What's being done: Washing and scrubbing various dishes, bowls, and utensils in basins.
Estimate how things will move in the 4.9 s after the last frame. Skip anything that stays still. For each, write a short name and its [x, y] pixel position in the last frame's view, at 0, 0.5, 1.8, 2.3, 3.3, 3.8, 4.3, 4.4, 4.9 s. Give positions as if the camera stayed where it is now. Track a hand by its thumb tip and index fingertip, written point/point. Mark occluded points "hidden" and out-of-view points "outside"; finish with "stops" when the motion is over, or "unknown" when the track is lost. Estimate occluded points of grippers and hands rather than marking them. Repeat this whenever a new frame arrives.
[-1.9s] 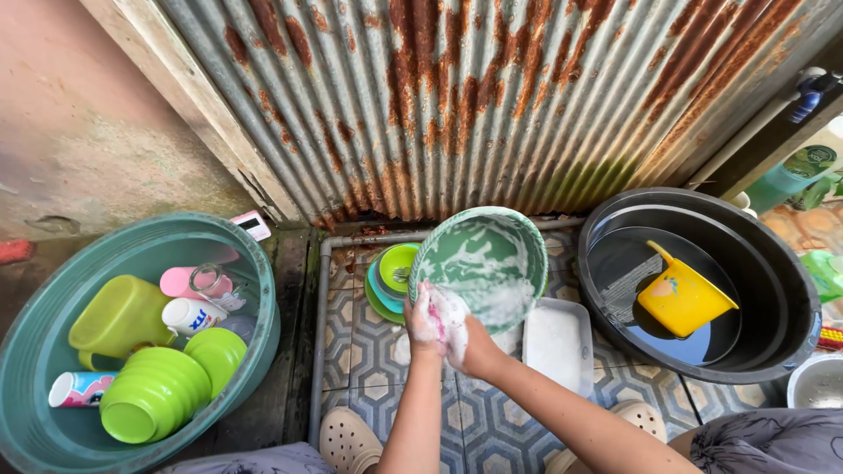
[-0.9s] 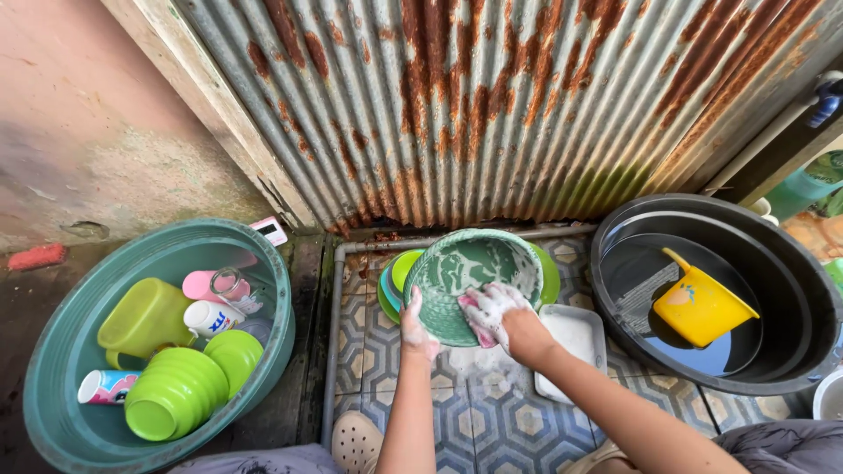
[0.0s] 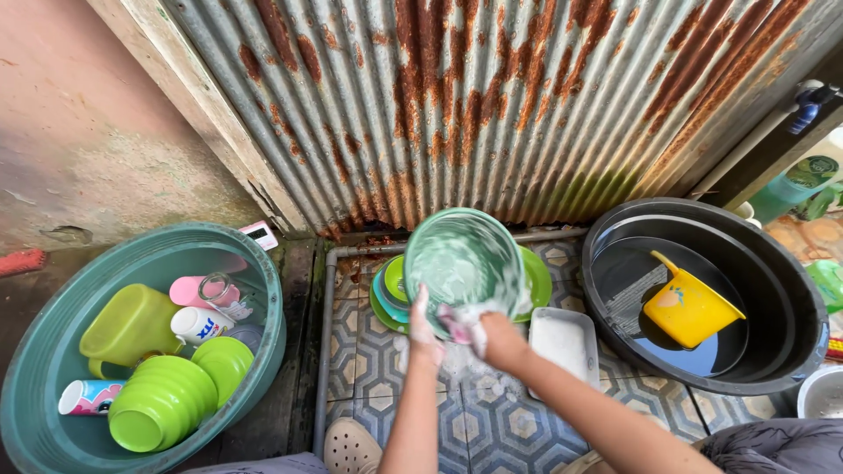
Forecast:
dark green plastic basket bowl: [464, 271] [487, 286] [479, 276] [465, 282] [495, 289] [486, 287] [470, 278] [478, 286] [475, 282]
pink sponge: [456, 324] [452, 334] [446, 326] [460, 322] [478, 264] [438, 303] [447, 329] [445, 323] [432, 297]
right hand: [468, 336]/[458, 322] [469, 347]/[454, 318] [465, 344]/[458, 337] [473, 336]/[466, 317] [485, 294]/[480, 282] [438, 309]/[440, 289] [434, 322]/[435, 317] [435, 322]/[443, 324] [429, 321]/[431, 304]

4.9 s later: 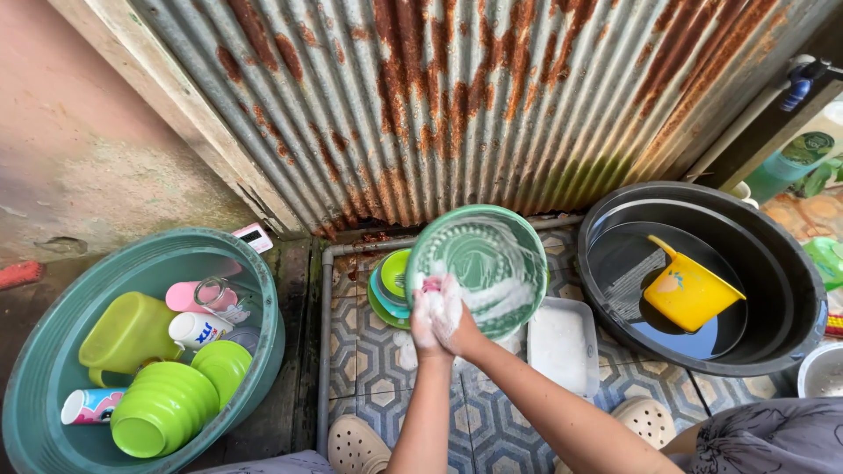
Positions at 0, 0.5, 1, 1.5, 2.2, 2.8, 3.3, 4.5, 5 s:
dark green plastic basket bowl: [477, 273] [458, 267] [464, 275] [472, 262] [465, 261] [471, 275] [463, 281] [465, 283] [479, 295]
pink sponge: [433, 288] [452, 330] [474, 311] [440, 317] [463, 314] [448, 336] [474, 330] [478, 305] [487, 285]
right hand: [431, 312]/[433, 295] [450, 349]/[436, 304] [477, 325]/[463, 307] [466, 324]/[455, 308] [475, 325]/[465, 310] [461, 338]/[446, 309] [481, 337]/[457, 317] [488, 318]/[473, 304] [487, 296]/[488, 297]

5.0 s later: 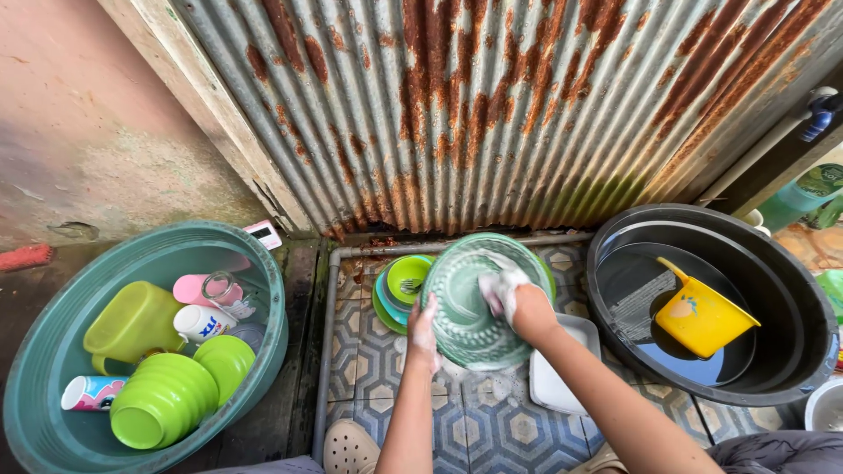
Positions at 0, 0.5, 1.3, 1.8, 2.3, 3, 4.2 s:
dark green plastic basket bowl: [486, 302] [504, 312] [454, 366] [459, 342] stops
pink sponge: [494, 292] [471, 297] [557, 335] [565, 353] [567, 371] [562, 369] [466, 264]
lime green plastic plate: [547, 276] [547, 276] [547, 276] [547, 276] [547, 276] [506, 287] [473, 265]
left hand: [433, 293]/[436, 285] [446, 298]/[447, 296] [414, 346]/[416, 343] [481, 306]/[475, 292] [476, 298]/[450, 288] [482, 293]/[473, 285] [429, 268]/[430, 265]
right hand: [494, 303]/[495, 305] [461, 305]/[463, 296] [541, 333]/[557, 324] [544, 354]/[555, 334] [548, 385]/[556, 368] [552, 383]/[559, 372] [739, 285]/[742, 286]

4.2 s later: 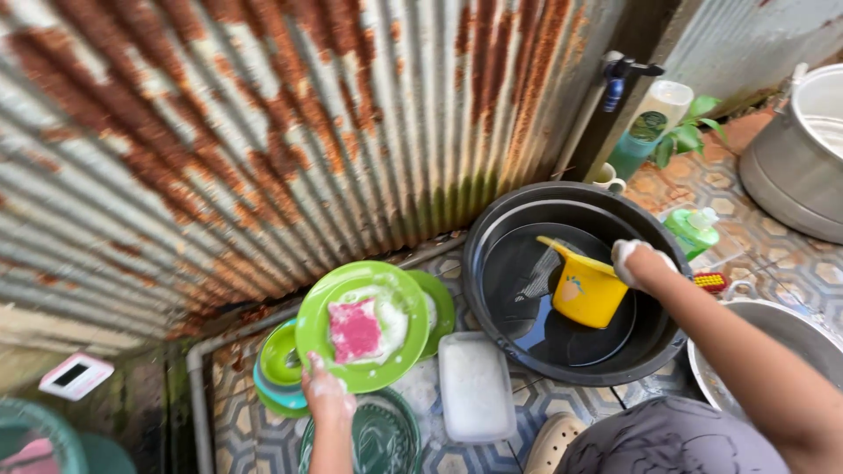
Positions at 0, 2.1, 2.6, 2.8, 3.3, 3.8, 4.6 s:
pink sponge: [354, 329] hidden hidden hidden [352, 314] [371, 312] [361, 355]
lime green plastic plate: [362, 327] hidden hidden hidden [383, 295] [385, 303] [310, 369]
yellow water dipper: [590, 290] [820, 335] outside outside [691, 246] [528, 271] [528, 271]
right hand: [611, 256]/[614, 255] outside outside outside [731, 253]/[732, 239] [472, 247]/[474, 241] [349, 360]/[354, 349]

